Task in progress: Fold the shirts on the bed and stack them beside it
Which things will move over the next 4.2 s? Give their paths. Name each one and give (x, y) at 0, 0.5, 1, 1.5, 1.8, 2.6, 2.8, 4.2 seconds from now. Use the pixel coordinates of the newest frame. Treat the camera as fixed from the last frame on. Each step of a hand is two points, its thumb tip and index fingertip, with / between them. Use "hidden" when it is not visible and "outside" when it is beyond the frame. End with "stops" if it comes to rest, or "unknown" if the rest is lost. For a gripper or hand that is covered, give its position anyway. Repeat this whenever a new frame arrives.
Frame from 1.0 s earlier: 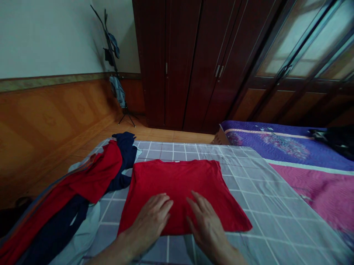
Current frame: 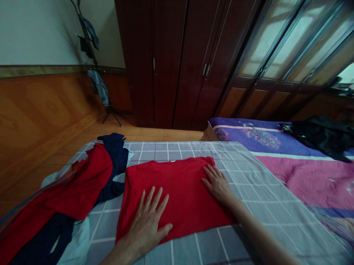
red T-shirt: (175, 197) (175, 197) (175, 197) (175, 197) (175, 197) (175, 197) (175, 197) (183, 193)
right hand: (202, 180)/(204, 169) (187, 175)/(188, 164) (183, 173)/(185, 164) (171, 191)/(171, 175) (171, 195)/(170, 178) unknown

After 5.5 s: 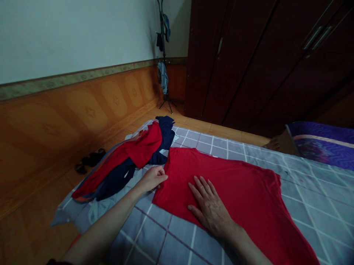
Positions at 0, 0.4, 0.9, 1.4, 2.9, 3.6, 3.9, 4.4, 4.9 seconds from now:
left hand: (168, 176)/(164, 177) (167, 175)/(167, 170) (187, 194)/(190, 175) (198, 201)/(196, 176) (192, 220)/(196, 189) (210, 223)/(217, 197) (216, 213)/(217, 188) (215, 212)/(211, 181) (221, 184)/(221, 168)

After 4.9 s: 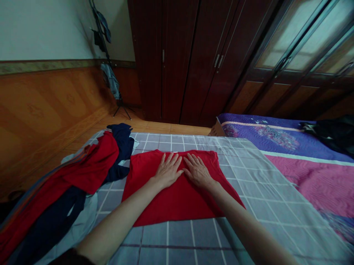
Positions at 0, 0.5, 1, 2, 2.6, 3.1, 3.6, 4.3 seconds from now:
red T-shirt: (178, 185) (178, 185) (178, 185) (173, 185) (152, 186) (141, 187) (146, 187) (146, 185)
left hand: (182, 173)/(180, 160) (181, 170)/(178, 157) (185, 193)/(185, 174) (136, 186)/(137, 172) (124, 174)/(128, 169) (129, 178)/(129, 168) (127, 181)/(129, 169) (130, 182)/(128, 172)
right hand: (186, 169)/(186, 158) (199, 174)/(203, 161) (189, 198)/(189, 180) (221, 184)/(226, 191) (185, 168)/(188, 161) (131, 209)/(126, 192) (123, 225)/(113, 220) (169, 217)/(155, 205)

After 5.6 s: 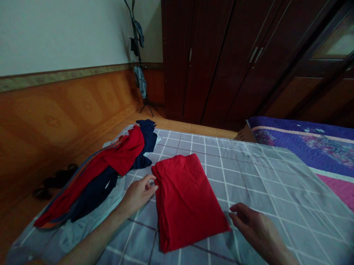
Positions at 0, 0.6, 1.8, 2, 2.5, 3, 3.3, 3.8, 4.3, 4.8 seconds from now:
left hand: (156, 187)/(157, 181) (159, 157)/(159, 161) (180, 196)/(171, 169) (181, 198)/(171, 169) (179, 200)/(169, 168) (178, 199)/(170, 168) (178, 199)/(171, 168) (178, 198)/(172, 169) stops
right hand: (229, 213)/(229, 215) (158, 243)/(155, 231) (193, 184)/(192, 169) (183, 188)/(178, 172) (176, 171)/(173, 160) (179, 172)/(181, 156) (186, 175)/(189, 159) (195, 157)/(197, 157) (193, 157)/(195, 155) (192, 168)/(195, 156)

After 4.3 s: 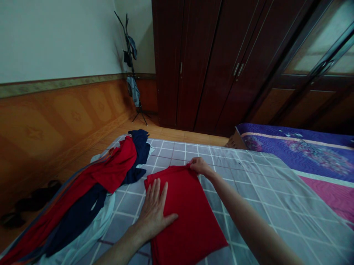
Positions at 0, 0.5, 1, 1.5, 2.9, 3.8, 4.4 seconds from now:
left hand: (173, 214)/(166, 184) (172, 214)/(167, 184) (171, 212)/(165, 183) (170, 213)/(164, 182) (166, 226)/(162, 183) (166, 210)/(162, 185) (167, 211)/(163, 185)
right hand: (187, 167)/(189, 164) (186, 179)/(188, 166) (171, 209)/(172, 185) (169, 204)/(168, 183) (176, 187)/(181, 172) outside/(155, 250) (201, 246)/(201, 214)

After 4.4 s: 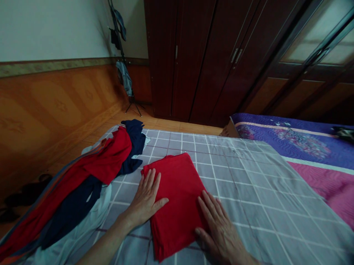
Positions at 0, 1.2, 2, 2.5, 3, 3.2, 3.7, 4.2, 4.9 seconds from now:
red T-shirt: (177, 199) (180, 202) (336, 223) (246, 157) stops
navy shirt with light blue trim: (98, 183) (98, 183) (98, 183) (98, 183) (98, 183) (98, 183) (98, 183) (98, 183) (138, 165)
left hand: (165, 198)/(161, 174) (162, 171)/(158, 163) (260, 163)/(254, 155) (232, 168)/(226, 163) (169, 163)/(172, 155) (143, 157)/(148, 150) (128, 154)/(128, 145) (129, 153)/(126, 147) (136, 149)/(134, 146)
right hand: (198, 226)/(199, 198) (211, 213)/(210, 206) outside (335, 233)/(336, 230) unknown

